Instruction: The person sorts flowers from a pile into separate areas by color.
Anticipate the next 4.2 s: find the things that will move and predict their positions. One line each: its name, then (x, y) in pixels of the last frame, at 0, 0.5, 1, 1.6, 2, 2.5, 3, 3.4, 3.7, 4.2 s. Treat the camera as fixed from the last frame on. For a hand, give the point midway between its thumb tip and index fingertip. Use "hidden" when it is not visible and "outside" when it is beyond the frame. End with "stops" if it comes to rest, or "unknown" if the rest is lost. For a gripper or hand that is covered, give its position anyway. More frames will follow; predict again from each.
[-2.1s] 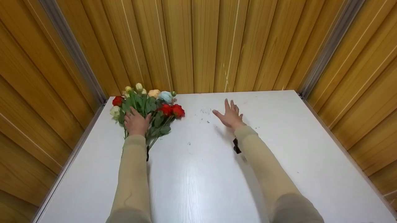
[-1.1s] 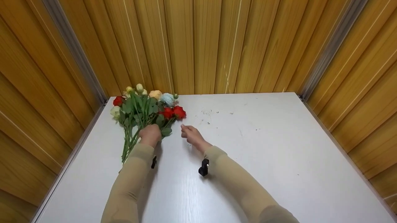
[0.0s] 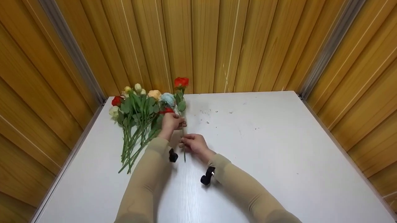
red rose: (182, 113) (195, 112) (228, 111) (264, 107) (287, 110) (294, 114) stops
light blue flower: (157, 115) (157, 115) (157, 115) (157, 115) (157, 115) (156, 113) (155, 111) (155, 109) (157, 107) (162, 102)
left hand: (187, 121) (185, 125) (151, 125) (146, 134) (147, 134) (146, 135) (144, 133) (150, 132) (154, 128) (164, 122)
right hand: (184, 140) (203, 140) (237, 136) (271, 131) (295, 133) (308, 135) (312, 136) (310, 136) (310, 135) (295, 123)

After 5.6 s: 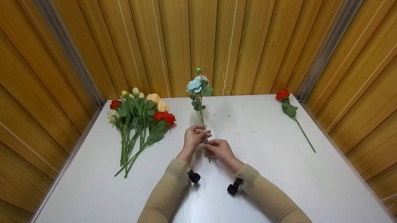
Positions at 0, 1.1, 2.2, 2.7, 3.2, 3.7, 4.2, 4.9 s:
light blue flower: (200, 110) (233, 107) (263, 116) stops
red rose: (154, 135) (154, 135) (154, 135) (154, 135) (154, 131) (154, 126) (160, 120) (189, 114)
left hand: (209, 132) (163, 137) (144, 149) (143, 148) (152, 143) (151, 141) (162, 133) (196, 128)
right hand: (209, 147) (244, 138) (277, 143) (277, 144) (277, 144) (276, 143) (266, 131) (221, 142)

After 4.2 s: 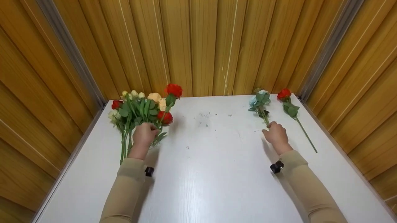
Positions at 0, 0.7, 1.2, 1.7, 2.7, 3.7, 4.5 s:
red rose: (161, 120) (190, 114) (203, 115) (205, 114) (264, 107) (287, 117) (288, 118)
left hand: (163, 133) (197, 128) (210, 128) (207, 132) (146, 153) (146, 152) (151, 150)
right hand: (268, 131) (223, 142) (206, 145) (212, 145) (270, 129) (301, 137) (305, 137)

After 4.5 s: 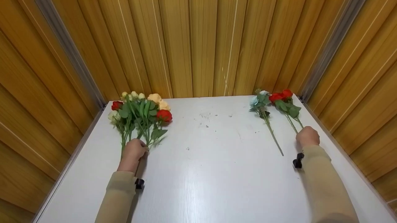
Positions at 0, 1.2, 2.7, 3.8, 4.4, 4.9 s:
red rose: (151, 139) (169, 126) (201, 119) (257, 106) (288, 107) (297, 115)
left hand: (151, 152) (172, 137) (209, 133) (146, 127) (141, 127) (142, 129)
right hand: (306, 138) (269, 126) (208, 149) (263, 135) (295, 131) (308, 137)

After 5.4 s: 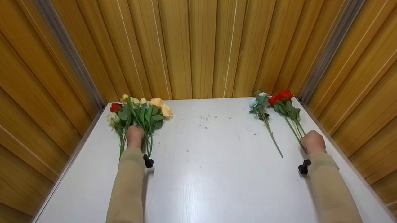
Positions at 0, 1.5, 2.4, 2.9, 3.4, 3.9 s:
yellow tulip: (136, 119) (144, 118) (192, 114) (199, 115) (228, 116) (235, 122)
left hand: (144, 133) (154, 128) (200, 134) (192, 131) (153, 135) (149, 142)
right hand: (309, 145) (278, 125) (201, 148) (210, 144) (236, 139) (244, 142)

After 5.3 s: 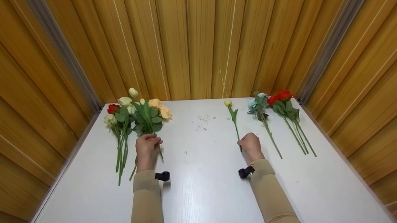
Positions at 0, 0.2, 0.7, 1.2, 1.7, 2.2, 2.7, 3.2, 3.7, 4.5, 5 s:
cream white tulip: (148, 120) (155, 116) (171, 114) (188, 115) (192, 118) (207, 113) (233, 115) (238, 120) stops
pale yellow tulip: (148, 125) (148, 125) (148, 125) (148, 125) (148, 125) (148, 125) (148, 125) (150, 125) (153, 126) (156, 126) (165, 122)
left hand: (161, 139) (166, 137) (181, 136) (197, 138) (201, 140) (178, 136) (156, 140) (157, 143) (163, 140) (165, 139) (174, 135)
right hand: (244, 145) (244, 145) (221, 142) (196, 152) (200, 153) (216, 143) (239, 138) (244, 142) (243, 143) (242, 140) (228, 140)

